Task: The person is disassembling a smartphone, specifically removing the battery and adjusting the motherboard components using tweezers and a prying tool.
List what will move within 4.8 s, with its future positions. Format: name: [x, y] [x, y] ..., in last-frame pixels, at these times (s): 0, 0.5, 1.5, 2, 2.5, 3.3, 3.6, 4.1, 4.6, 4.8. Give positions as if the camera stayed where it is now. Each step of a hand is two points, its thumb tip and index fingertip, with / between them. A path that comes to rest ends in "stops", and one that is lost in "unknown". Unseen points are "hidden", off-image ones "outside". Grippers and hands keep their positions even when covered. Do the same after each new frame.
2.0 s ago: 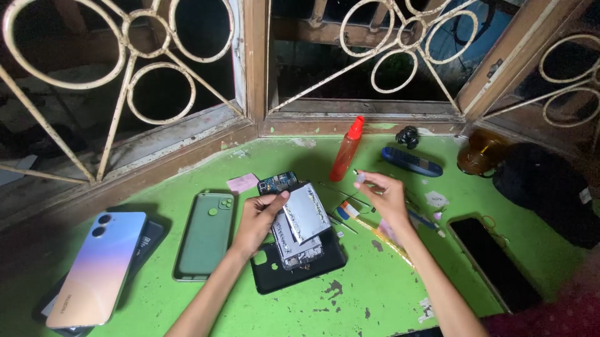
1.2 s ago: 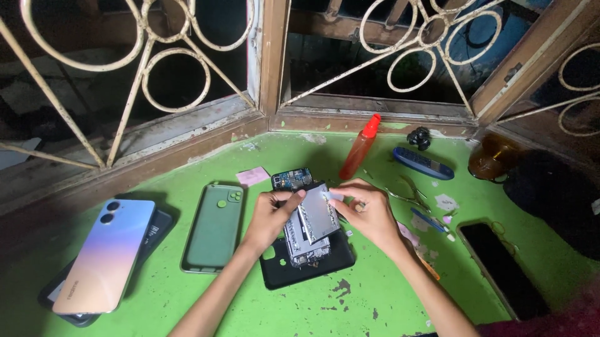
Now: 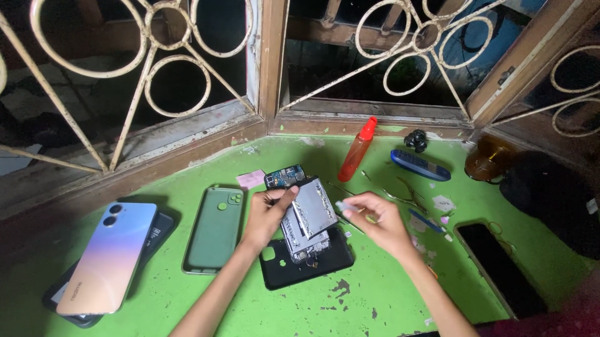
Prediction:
tiny translucent glue bottle: [342, 206] [367, 182] [335, 198] [339, 205] [343, 214] [322, 237] [322, 233] [316, 219] [312, 204] [330, 187]
left hand: [295, 194]/[293, 214] [292, 195]/[297, 207] [297, 196]/[298, 212] [298, 196]/[294, 217] [295, 195]/[293, 214] [294, 189]/[279, 216] [293, 189]/[279, 216] [297, 198]/[300, 213] [298, 197]/[302, 210] [299, 197]/[303, 208]
right hand: [345, 216]/[343, 204] [364, 188]/[366, 179] [334, 207]/[333, 196] [336, 215]/[334, 203] [343, 221]/[339, 211] [320, 244]/[319, 235] [320, 240]/[318, 231] [318, 227]/[314, 219] [314, 212]/[314, 201] [330, 195]/[330, 180]

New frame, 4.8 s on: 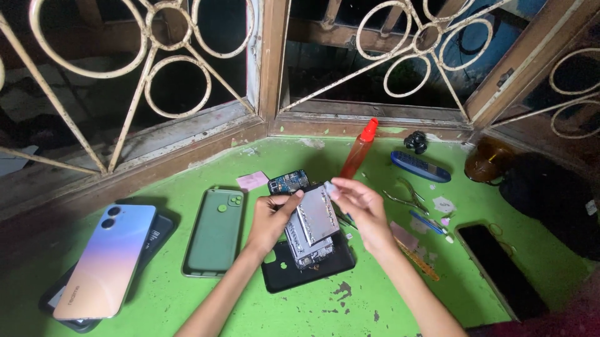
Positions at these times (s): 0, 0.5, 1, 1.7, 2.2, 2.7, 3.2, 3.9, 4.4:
opened smartphone chassis with blue motherboard: [299, 222] [299, 223] [304, 231] [305, 225] [311, 229] [305, 216] [318, 215] [317, 209] [320, 210]
silver phone battery: [317, 214] [318, 215] [321, 225] [322, 220] [324, 229] [322, 231] [368, 189] [335, 214] [336, 214]
tiny translucent glue bottle: [331, 188] [370, 176] [367, 185] stops
left hand: [300, 198]/[303, 209] [296, 198]/[300, 206] [305, 207]/[307, 213] [306, 198]/[310, 204] [310, 206]/[320, 218] [307, 210]/[316, 224] [292, 196]/[283, 176] [304, 228]/[281, 180] [305, 229]/[287, 179]
right hand: [331, 196]/[330, 181] [366, 184]/[373, 174] [365, 193]/[366, 185] [349, 204]/[336, 211] [340, 222]/[330, 221] [338, 235]/[320, 223] [385, 187]/[357, 180] [330, 230]/[333, 205] [330, 231]/[333, 208]

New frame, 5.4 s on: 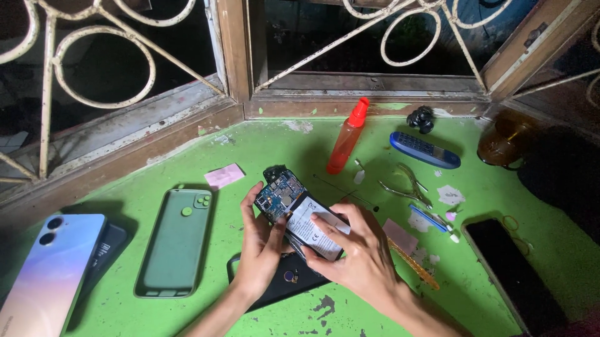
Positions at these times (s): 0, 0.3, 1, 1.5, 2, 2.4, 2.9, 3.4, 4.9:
opened smartphone chassis with blue motherboard: [300, 216] [299, 216] [297, 216] [297, 216] [296, 217] [297, 218] [293, 218] [288, 217] [277, 219]
silver phone battery: [317, 227] [316, 228] [313, 229] [313, 230] [313, 230] [314, 230] [310, 231] [303, 231] [288, 232]
left hand: [284, 219]/[266, 186] [284, 221]/[267, 188] [282, 220]/[266, 187] [280, 230]/[264, 185] [280, 229]/[260, 182] [282, 227]/[262, 182] [279, 223]/[261, 187] [272, 222]/[250, 186] [261, 219]/[234, 183]
right hand: [309, 248]/[312, 218] [309, 249]/[311, 221] [303, 252]/[313, 219] [302, 253]/[314, 219] [303, 250]/[314, 218] [303, 251]/[315, 218] [297, 251]/[309, 220] [291, 248]/[301, 218] [274, 248]/[284, 215]

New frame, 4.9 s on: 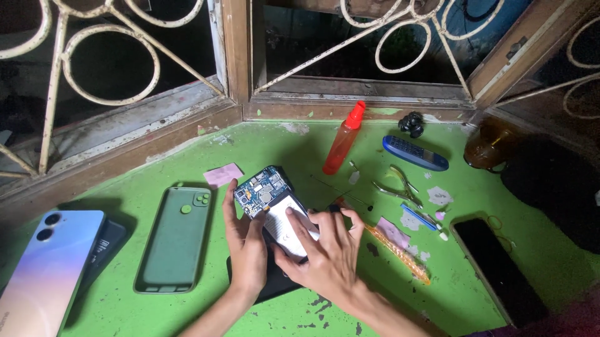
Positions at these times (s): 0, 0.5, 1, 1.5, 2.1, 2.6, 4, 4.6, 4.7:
silver phone battery: [290, 227] [290, 224] [292, 222] [293, 223] [274, 214] [274, 218] [280, 207] stops
left hand: [262, 215]/[236, 180] [261, 210]/[254, 192] [261, 208]/[265, 189] [260, 210]/[267, 186] [244, 198]/[238, 185] [243, 200]/[243, 187] [294, 239]/[253, 167] [292, 242]/[259, 172] [292, 245]/[261, 172]
right hand: [275, 242]/[287, 210] [275, 243]/[286, 205] [279, 239]/[295, 200] [279, 239]/[294, 201] [296, 233]/[296, 205] [302, 238]/[298, 220] [309, 243]/[307, 210] stops

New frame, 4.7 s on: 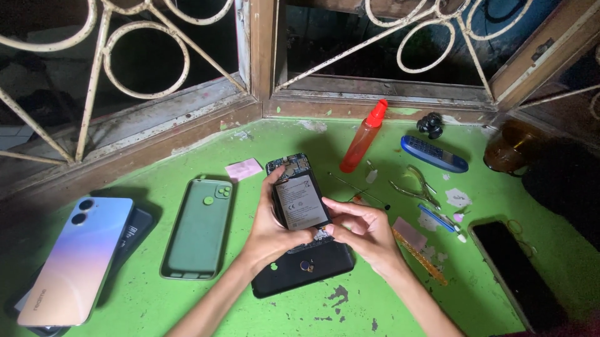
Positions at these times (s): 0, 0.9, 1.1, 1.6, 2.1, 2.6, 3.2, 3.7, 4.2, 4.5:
opened smartphone chassis with blue motherboard: [299, 200] [299, 200] [298, 197] [300, 197] [308, 202] [315, 198] [315, 201] [305, 211] [298, 212] [297, 212]
silver phone battery: [301, 201] [301, 201] [300, 200] [303, 201] [311, 205] [317, 204] [316, 212] [308, 222] [302, 225] [301, 224]
left hand: [311, 237]/[281, 166] [317, 237]/[286, 171] [318, 234]/[286, 166] [320, 237]/[290, 169] [313, 244]/[289, 174] [315, 247]/[295, 176] [295, 198]/[306, 186] [291, 189]/[301, 190] [286, 194]/[292, 199] [283, 193]/[288, 202]
right hand: [327, 234]/[326, 202] [332, 230]/[328, 201] [331, 220]/[327, 198] [333, 230]/[332, 203] [344, 235]/[340, 212] [347, 236]/[343, 209] [330, 244]/[330, 223] [320, 251]/[318, 234] [320, 242]/[317, 236] [315, 248]/[310, 233]

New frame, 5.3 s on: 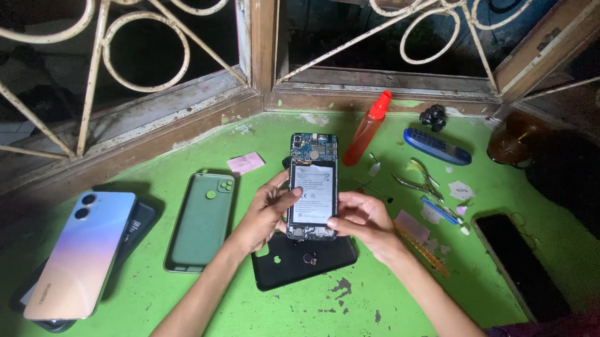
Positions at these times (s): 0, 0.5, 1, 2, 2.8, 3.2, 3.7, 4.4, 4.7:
opened smartphone chassis with blue motherboard: [312, 186] [320, 188] [325, 199] [309, 181] [318, 194] [314, 184] [298, 175] [287, 172] [275, 166]
silver phone battery: [312, 194] [320, 195] [325, 208] [311, 193] [321, 207] [315, 195] [301, 182] [289, 178] [276, 170]
left hand: [300, 194]/[300, 171] [320, 221]/[314, 170] [320, 203]/[322, 189] [288, 168]/[300, 190] [308, 180]/[308, 204] [327, 184]/[315, 186] [308, 173]/[293, 167] [292, 166]/[278, 163] [277, 164]/[264, 160]
right hand: [327, 222]/[328, 205] [325, 223]/[329, 204] [326, 211]/[330, 209] [319, 180]/[318, 186] [327, 179]/[321, 180] [315, 190]/[317, 178] [319, 199]/[317, 176] [346, 181]/[341, 156] [348, 193]/[346, 184]

